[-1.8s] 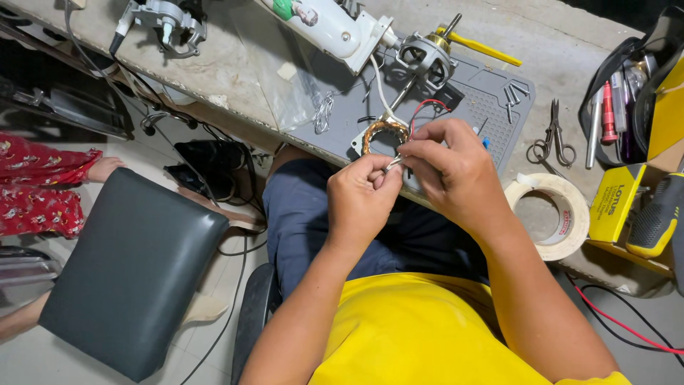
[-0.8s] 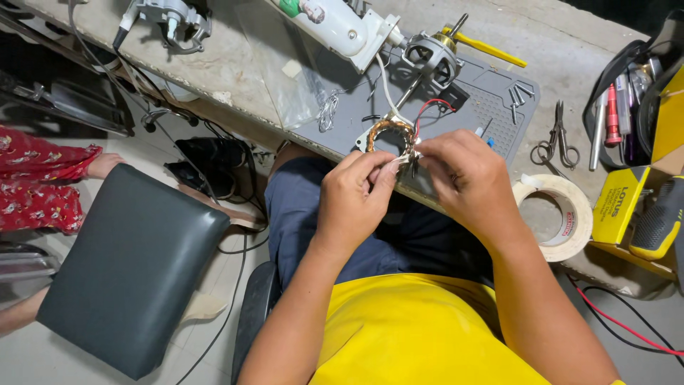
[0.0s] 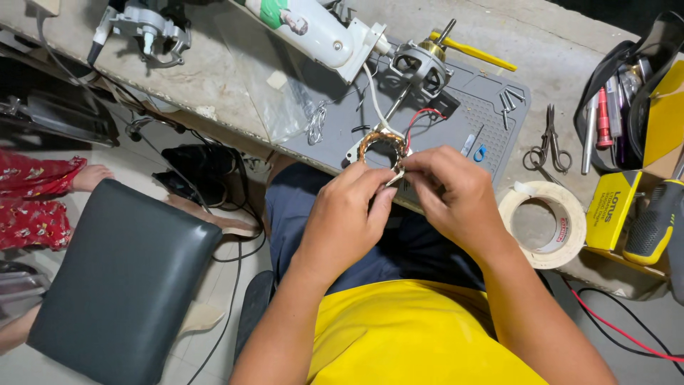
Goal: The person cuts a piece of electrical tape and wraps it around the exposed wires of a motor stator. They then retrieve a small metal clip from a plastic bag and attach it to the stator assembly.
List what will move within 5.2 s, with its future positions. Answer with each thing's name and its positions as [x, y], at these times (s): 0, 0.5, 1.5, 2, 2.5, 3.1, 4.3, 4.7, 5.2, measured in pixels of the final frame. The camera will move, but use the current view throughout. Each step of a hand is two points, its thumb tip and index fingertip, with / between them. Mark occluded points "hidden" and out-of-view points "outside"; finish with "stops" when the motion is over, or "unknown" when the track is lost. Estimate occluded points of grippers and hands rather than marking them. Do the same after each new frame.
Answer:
left hand: [391, 190]/[397, 176] [389, 197]/[398, 175] [377, 170]/[389, 165] [382, 165]/[378, 161] [398, 179]/[394, 153] [397, 176]/[396, 156] [397, 177]/[395, 155] [395, 167]/[391, 158] [498, 212]/[504, 206]
right hand: [409, 172]/[399, 164] [410, 176]/[403, 164] [406, 171]/[397, 166] [409, 169]/[399, 170] [407, 171]/[397, 170] [416, 158]/[408, 152] [417, 165]/[411, 154] [434, 172]/[423, 165] [535, 197]/[545, 187]

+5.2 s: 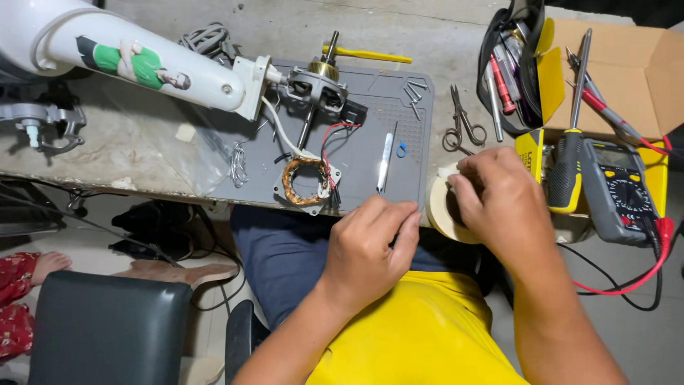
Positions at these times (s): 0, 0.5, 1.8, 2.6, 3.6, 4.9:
small piece of masking tape: [448, 171] [399, 169] [319, 187] stops
left hand: [413, 215]/[417, 208] [302, 199]/[303, 195] [316, 196]/[318, 186] [317, 195]/[318, 190] stops
right hand: [456, 180]/[462, 168] [410, 166]/[413, 169] [325, 176]/[324, 181] [321, 182]/[324, 179] [336, 174]/[330, 170] [330, 170]/[320, 172]

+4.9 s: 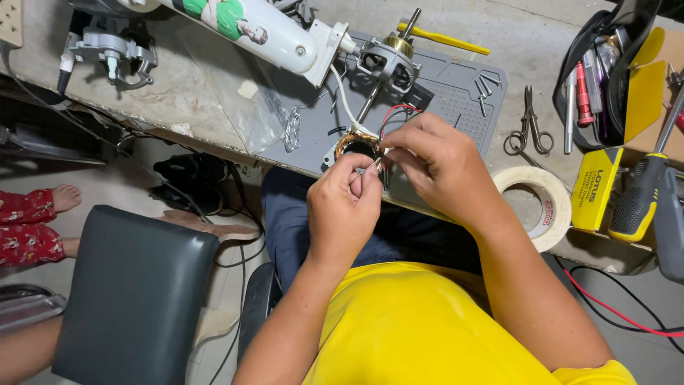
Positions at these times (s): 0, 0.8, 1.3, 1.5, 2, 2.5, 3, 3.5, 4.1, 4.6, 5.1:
small piece of masking tape: [378, 161] hidden hidden hidden hidden hidden [372, 170] [373, 170] [373, 170] [368, 173] hidden
left hand: [371, 171]/[373, 168] [371, 168]/[377, 164] [374, 170]/[374, 165] [371, 167]/[373, 163] [369, 163]/[373, 160] [366, 164]/[373, 161] [373, 184]/[370, 165] [372, 183]/[371, 167] [370, 180]/[371, 165] [373, 194]/[366, 164] [369, 184]/[365, 167]
right hand: [391, 148]/[382, 148] [388, 149]/[383, 163] [389, 144]/[380, 163] [390, 145]/[382, 163] [385, 146]/[383, 162] [379, 156]/[379, 160] [387, 155]/[382, 165] [391, 155]/[384, 164] [398, 159]/[388, 158] [378, 171]/[380, 165] [388, 160]/[384, 165]

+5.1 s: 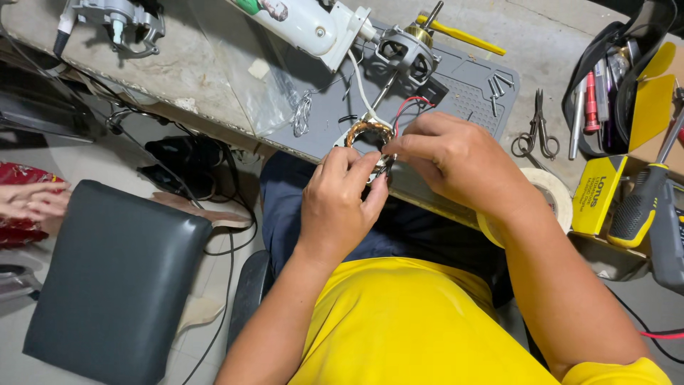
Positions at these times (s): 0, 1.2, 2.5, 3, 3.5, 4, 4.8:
left hand: [379, 175]/[378, 157] [377, 174]/[375, 159] [378, 169]/[378, 163] [395, 173]/[378, 153] [394, 173]/[384, 152] [384, 165]/[384, 167] [383, 166]/[391, 170]
right hand: [401, 151]/[397, 156] [403, 154]/[377, 138] [403, 148]/[394, 139] [403, 165]/[400, 148] [405, 164]/[407, 151] [399, 173]/[401, 156] [404, 178]/[404, 156]

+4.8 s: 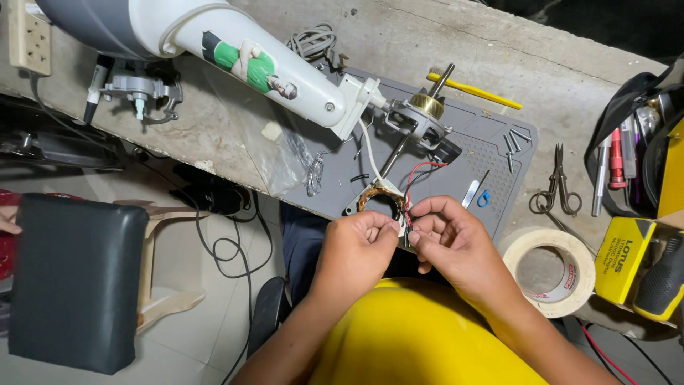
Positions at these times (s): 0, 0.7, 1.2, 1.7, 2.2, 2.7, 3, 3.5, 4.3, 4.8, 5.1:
left hand: [391, 229]/[400, 230] [388, 226]/[397, 223] [387, 226]/[398, 223] [388, 227]/[395, 225] [397, 242]/[396, 224] [389, 239]/[396, 227] [388, 238]/[399, 227] [387, 239]/[397, 230] [396, 258]/[395, 229] [400, 240]/[396, 228] [397, 238]/[392, 229]
right hand: [412, 239]/[412, 214] [408, 239]/[412, 210] [406, 239]/[411, 213] [406, 245]/[411, 216] [418, 242]/[413, 213] [411, 241]/[411, 212] [403, 240]/[411, 212] [403, 239]/[410, 220] [406, 237]/[412, 229] [423, 227]/[413, 216] [431, 222]/[404, 223]

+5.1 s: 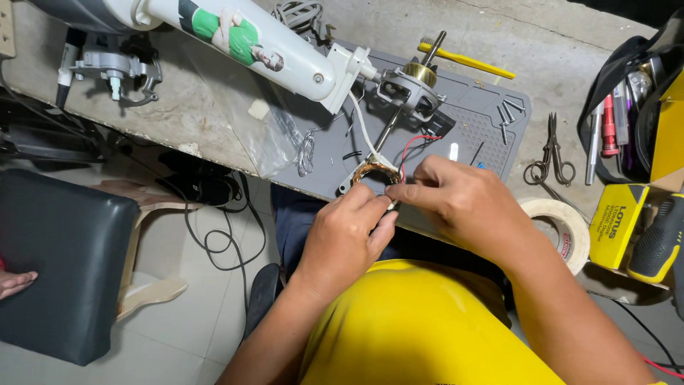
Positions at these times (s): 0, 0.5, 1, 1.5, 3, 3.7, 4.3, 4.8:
left hand: [392, 213]/[387, 205] [390, 215]/[388, 202] [398, 215]/[398, 204] [402, 217]/[399, 208] [395, 212]/[400, 213] [395, 213]/[399, 214] [393, 214]/[398, 213] [405, 225]/[399, 209]
right hand: [426, 195]/[399, 197] [415, 186]/[398, 201] [412, 194]/[403, 202] [412, 199]/[407, 199] [409, 195]/[395, 196] [413, 198]/[403, 202] [412, 206]/[403, 201] [435, 207]/[429, 194]

